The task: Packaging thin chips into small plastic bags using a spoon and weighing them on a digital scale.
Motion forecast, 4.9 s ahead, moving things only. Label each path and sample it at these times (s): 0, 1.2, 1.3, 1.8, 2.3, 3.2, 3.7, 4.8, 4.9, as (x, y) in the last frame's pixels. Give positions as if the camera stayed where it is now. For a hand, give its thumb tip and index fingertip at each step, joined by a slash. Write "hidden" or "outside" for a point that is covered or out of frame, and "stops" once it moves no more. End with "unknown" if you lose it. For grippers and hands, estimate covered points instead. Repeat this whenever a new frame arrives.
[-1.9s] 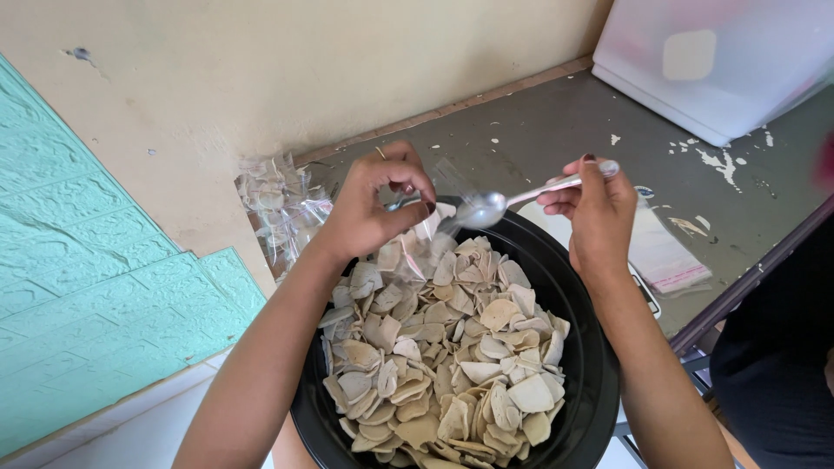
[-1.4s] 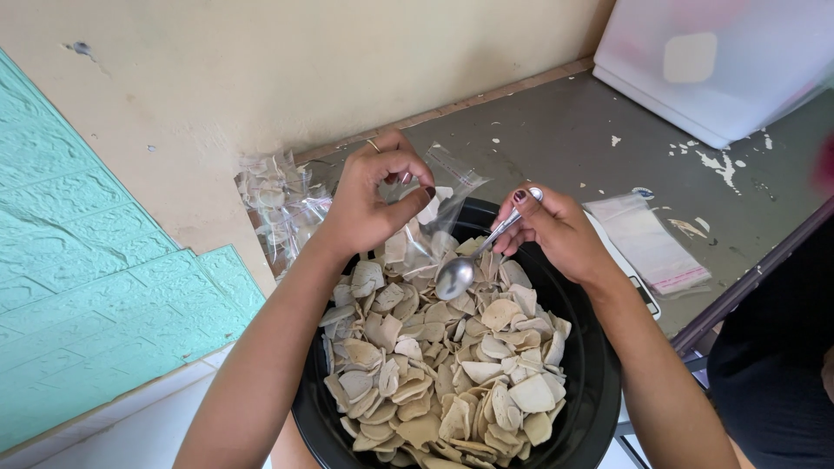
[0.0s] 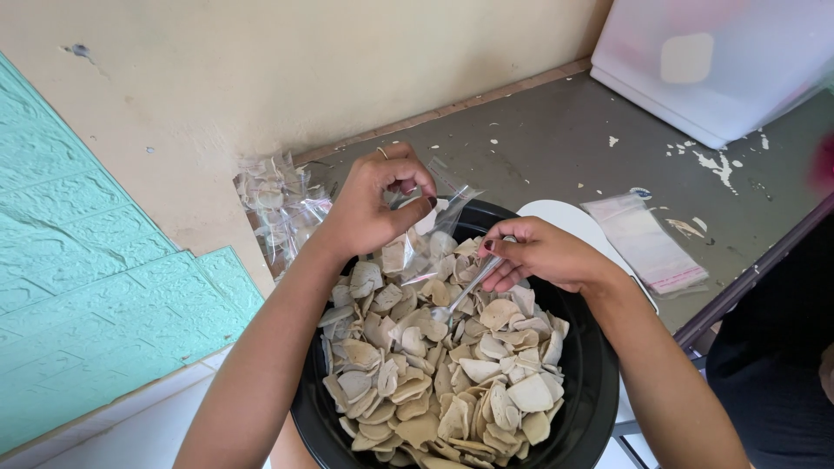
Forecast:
metal spoon: (467, 289) (520, 242) (518, 238) (522, 218) (505, 210) (511, 251) (507, 264) (503, 210) (509, 199)
small clear plastic bag: (425, 229) (414, 272) (415, 272) (415, 276) (420, 274) (417, 271) (416, 273) (426, 269) (430, 263)
left hand: (432, 200)/(431, 199) (441, 236)/(443, 236) (441, 239)/(445, 236) (443, 251)/(449, 248) (447, 245)/(454, 239) (447, 238)/(449, 233) (448, 240)/(450, 235) (453, 240)/(455, 235) (453, 232)/(461, 229)
right hand: (488, 246)/(478, 260) (554, 187)/(540, 179) (563, 185)/(550, 176) (588, 183)/(579, 172) (567, 176)/(560, 164) (521, 189)/(519, 204) (510, 202)/(509, 218) (552, 172)/(528, 185) (574, 166)/(547, 176)

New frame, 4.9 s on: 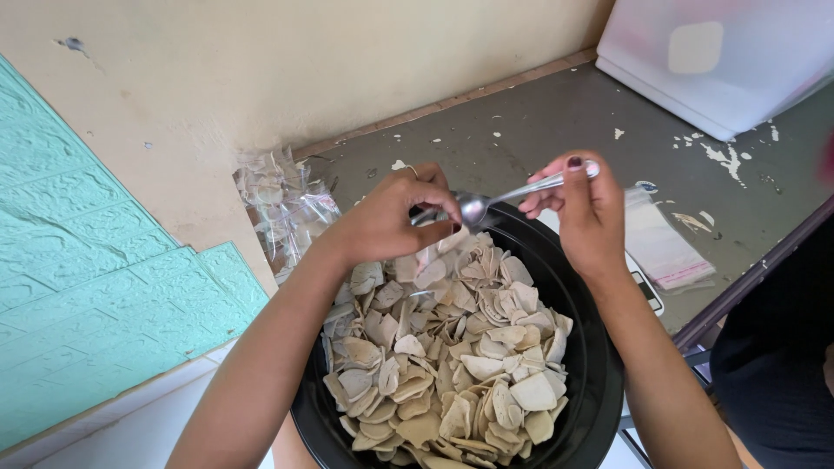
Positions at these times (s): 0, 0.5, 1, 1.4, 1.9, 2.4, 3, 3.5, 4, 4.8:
metal spoon: (511, 194) (529, 192) (542, 187) (579, 165) (566, 170) (536, 214) (523, 253) (504, 264) (502, 264) (496, 272)
small clear plastic bag: (430, 261) (448, 257) (468, 258) (485, 259) (468, 241) (463, 240) (432, 266) stops
left hand: (454, 229)/(461, 226) (473, 209)/(473, 206) (481, 219)/(479, 214) (490, 249)/(495, 232) (456, 224)/(461, 214) (468, 220)/(461, 217) (453, 233)/(447, 231) stops
right hand: (579, 160)/(551, 170) (606, 176)/(574, 181) (610, 172)/(583, 175) (686, 183)/(660, 170) (659, 168)/(631, 168) (604, 164)/(575, 179) (534, 183)/(523, 201) (505, 205)/(504, 224) (507, 205)/(503, 223) (502, 212)/(497, 232)

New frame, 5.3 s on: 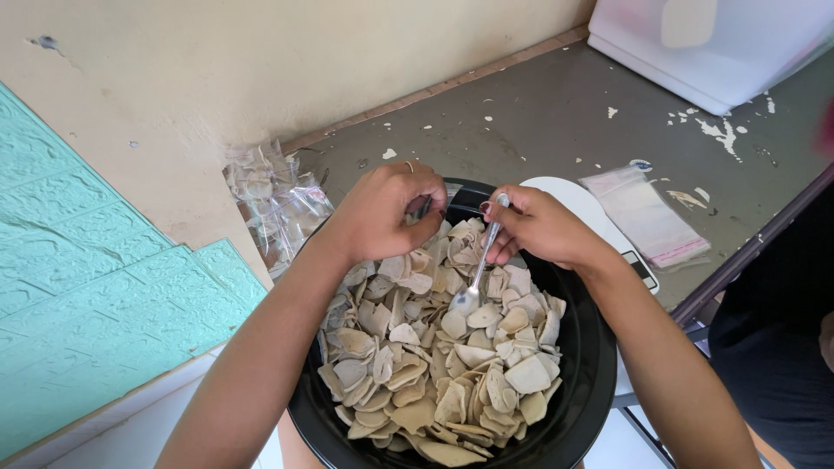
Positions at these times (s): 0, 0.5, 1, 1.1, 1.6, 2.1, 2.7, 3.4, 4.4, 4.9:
metal spoon: (481, 263) (484, 252) (520, 182) (517, 178) (499, 166) (534, 190) (492, 247) (479, 259) (532, 181) (507, 183)
small clear plastic bag: (421, 255) (420, 256) (408, 260) (409, 260) (423, 249) (425, 235) (426, 234) (427, 234) (423, 241) (444, 236)
left hand: (444, 217)/(435, 217) (444, 217)/(436, 217) (444, 218)/(440, 218) (445, 220)/(441, 220) (453, 214)/(452, 211) (445, 202)/(443, 199) (444, 202)/(436, 201) (443, 204)/(437, 203) (444, 212)/(439, 208) (457, 213)/(460, 209)
right hand: (489, 203)/(484, 222) (500, 186)/(491, 198) (593, 135)/(579, 143) (594, 135)/(579, 142) (573, 137)/(546, 147) (626, 132)/(588, 150) (501, 180)/(491, 206) (488, 204)/(479, 225) (614, 131)/(587, 152) (567, 141)/(548, 156)

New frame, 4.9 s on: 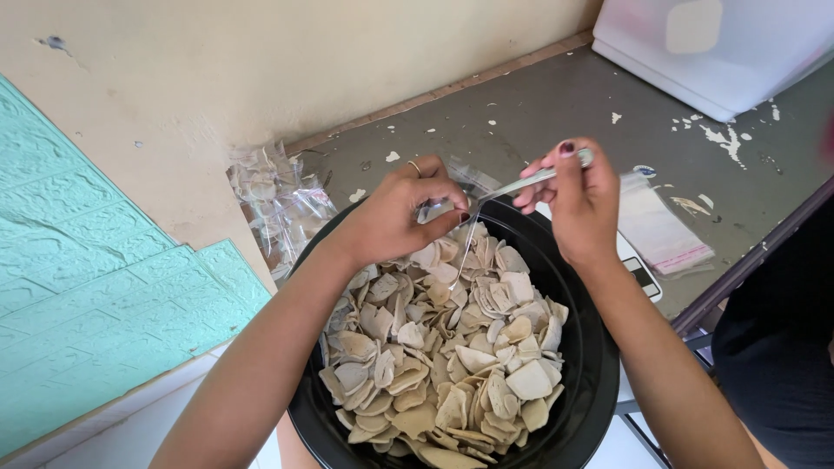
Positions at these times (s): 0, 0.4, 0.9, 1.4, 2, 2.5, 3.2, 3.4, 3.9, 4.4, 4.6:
metal spoon: (511, 188) (507, 178) (504, 188) (488, 205) (559, 192) (448, 268) (451, 281) (449, 281) (455, 278) (475, 263) (520, 215)
small clear plastic bag: (447, 240) (456, 231) (442, 248) (455, 216) stops
left hand: (461, 217)/(463, 213) (465, 208)/(465, 200) (459, 204)/(459, 196) (458, 203)/(455, 198) (448, 201)/(449, 201) (447, 202)/(443, 196) (448, 200)/(441, 197) (446, 201)/(440, 198) stops
right hand: (572, 146)/(553, 160) (581, 165)/(553, 166) (581, 165)/(552, 170) (548, 172)/(531, 181) (668, 164)/(641, 167) (482, 217)/(470, 232) (480, 226)/(465, 243) (477, 230)/(461, 249) (486, 224)/(474, 242) (504, 197)/(493, 208) (575, 152)/(563, 159)

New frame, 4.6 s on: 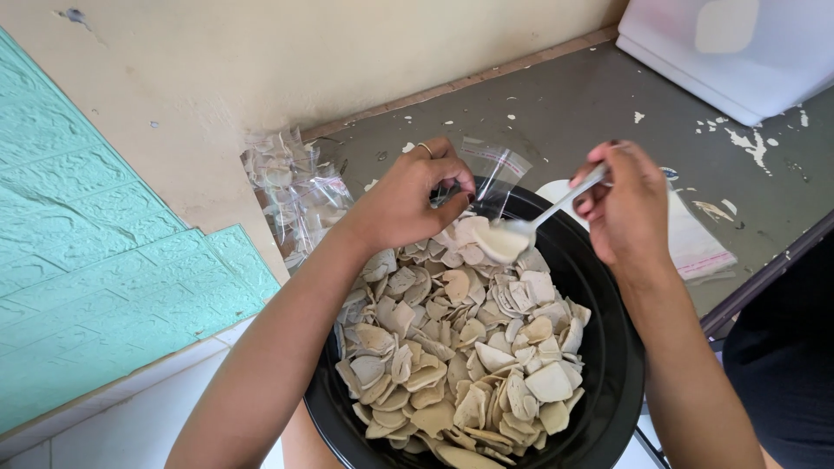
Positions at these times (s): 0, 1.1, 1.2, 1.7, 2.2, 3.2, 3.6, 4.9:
metal spoon: (547, 214) (501, 251) (501, 251) (497, 265) (497, 290) (538, 219) (560, 154) (482, 291)
right hand: (610, 151)/(596, 158) (529, 190)/(511, 211) (529, 188)/(513, 210) (520, 203)/(504, 228) (508, 227)/(494, 249) (605, 149)/(588, 170) (663, 142)/(627, 147) (499, 221)/(486, 243)

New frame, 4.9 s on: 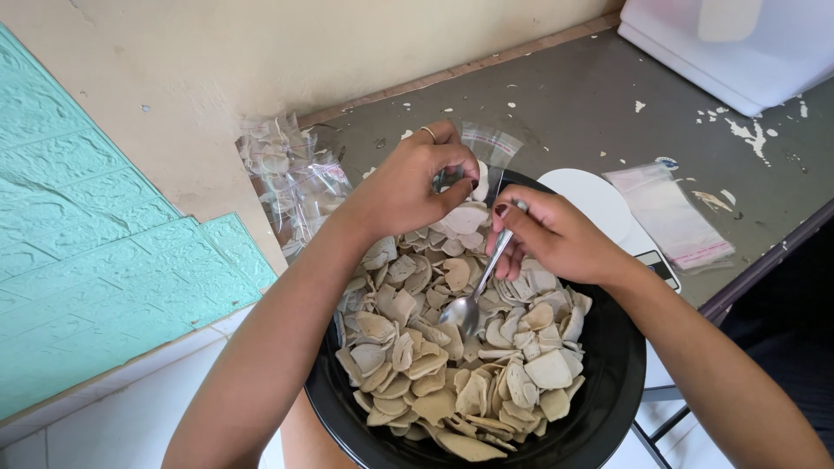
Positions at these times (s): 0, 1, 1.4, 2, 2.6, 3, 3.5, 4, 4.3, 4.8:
metal spoon: (483, 280) (457, 284) (467, 282) (499, 239) (570, 170) (569, 150) (549, 157) (591, 142) (550, 214) (494, 250)
right hand: (502, 208)/(488, 231) (491, 234)/(474, 257) (498, 220)/(480, 240) (543, 170)/(527, 186) (669, 131)/(645, 146) (672, 124)/(645, 137) (634, 142)/(609, 148) (717, 152)/(675, 146) (639, 146)/(604, 164) (525, 188)/(509, 213)

